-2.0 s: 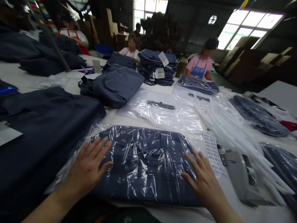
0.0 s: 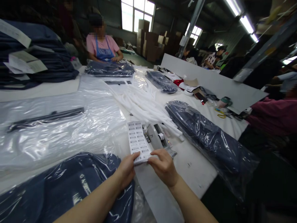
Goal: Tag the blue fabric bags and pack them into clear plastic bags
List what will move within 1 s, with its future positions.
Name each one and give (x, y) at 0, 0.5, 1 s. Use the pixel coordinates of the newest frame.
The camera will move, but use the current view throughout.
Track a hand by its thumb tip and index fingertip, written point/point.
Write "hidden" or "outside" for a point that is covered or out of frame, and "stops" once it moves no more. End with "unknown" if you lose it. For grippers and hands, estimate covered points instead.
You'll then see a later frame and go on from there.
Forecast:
blue bag wrapped in clear plastic: (63, 192) (63, 192) outside
barcode label sheet: (140, 149) (121, 156) (77, 187)
small barcode sticker: (150, 157) (158, 151) outside
left hand: (141, 154)/(144, 150) (134, 184)/(134, 163) outside
right hand: (150, 160)/(147, 161) (157, 157)/(160, 151) outside

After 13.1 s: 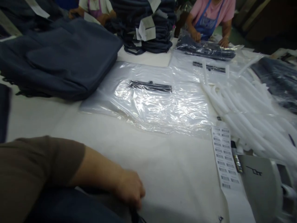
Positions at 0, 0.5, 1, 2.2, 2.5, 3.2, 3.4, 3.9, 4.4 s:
blue fabric bag with window pocket: (74, 208) (102, 199) (121, 193) (103, 203) (100, 206) (93, 198) (92, 206) (97, 207) (109, 166)

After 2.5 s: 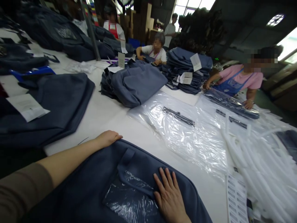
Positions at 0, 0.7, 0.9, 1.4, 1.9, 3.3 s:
blue fabric bag with window pocket: (128, 189) (125, 180) (126, 185) (129, 187) (141, 162) (141, 162)
left hand: (122, 136)/(117, 139) (114, 131)/(111, 140) (121, 140)/(120, 139) (117, 149)/(117, 145) (145, 123)/(143, 123) unknown
right hand: (157, 189)/(153, 173) (158, 187)/(154, 174) (158, 187)/(154, 173) (163, 183)/(163, 168) (188, 160)/(187, 151) (261, 152)/(260, 152)

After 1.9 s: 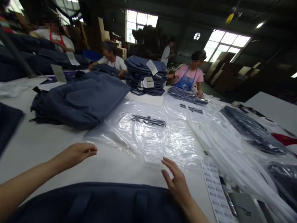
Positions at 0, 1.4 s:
right hand: (162, 172)/(160, 161) (215, 135)/(214, 134)

